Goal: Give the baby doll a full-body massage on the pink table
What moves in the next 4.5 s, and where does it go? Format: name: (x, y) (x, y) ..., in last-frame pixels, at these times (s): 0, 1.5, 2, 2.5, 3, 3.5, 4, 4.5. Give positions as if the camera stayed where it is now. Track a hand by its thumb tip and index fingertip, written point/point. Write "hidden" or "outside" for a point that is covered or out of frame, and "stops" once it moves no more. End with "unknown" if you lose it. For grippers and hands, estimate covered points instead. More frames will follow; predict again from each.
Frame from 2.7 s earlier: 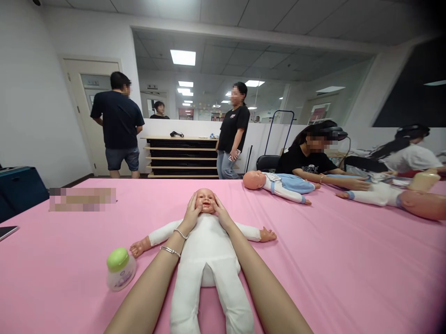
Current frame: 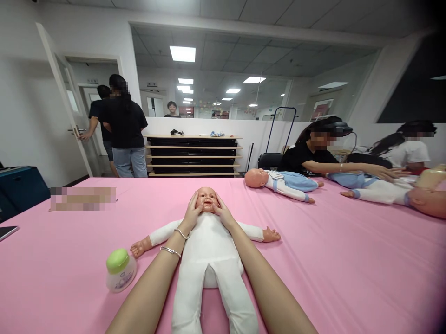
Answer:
small bottle with green cap: (121, 270) (121, 270) (121, 270) (121, 270) (117, 278) (148, 251) (174, 263) (146, 264)
left hand: (205, 203)/(199, 192) (182, 220)/(186, 215) (185, 228)/(188, 226) (183, 229)/(188, 225) (140, 259)/(144, 240) (152, 257)/(148, 235) (173, 278)/(194, 264) (157, 259)/(141, 238)
right hand: (210, 204)/(214, 191) (240, 229)/(236, 226) (237, 233)/(233, 231) (236, 235)/(232, 231) (244, 240)/(247, 232) (202, 267)/(183, 263) (204, 263)/(180, 264) (207, 265)/(185, 262)

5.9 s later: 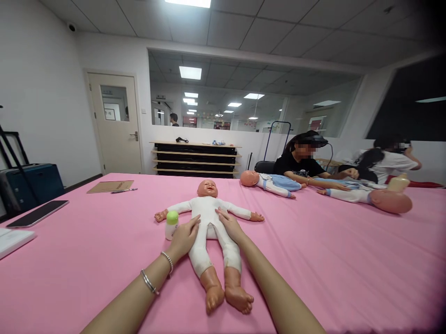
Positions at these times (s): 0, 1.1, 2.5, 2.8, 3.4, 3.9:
left hand: (198, 224)/(201, 216) (202, 219)/(198, 209) (196, 217)/(197, 212) (196, 218)/(197, 213) (212, 206)/(212, 200) (190, 204)/(184, 198)
right hand: (218, 215)/(216, 209) (218, 220)/(222, 210) (221, 215)/(220, 208) (220, 217)/(216, 210) (211, 208)/(208, 203) (233, 206)/(237, 203)

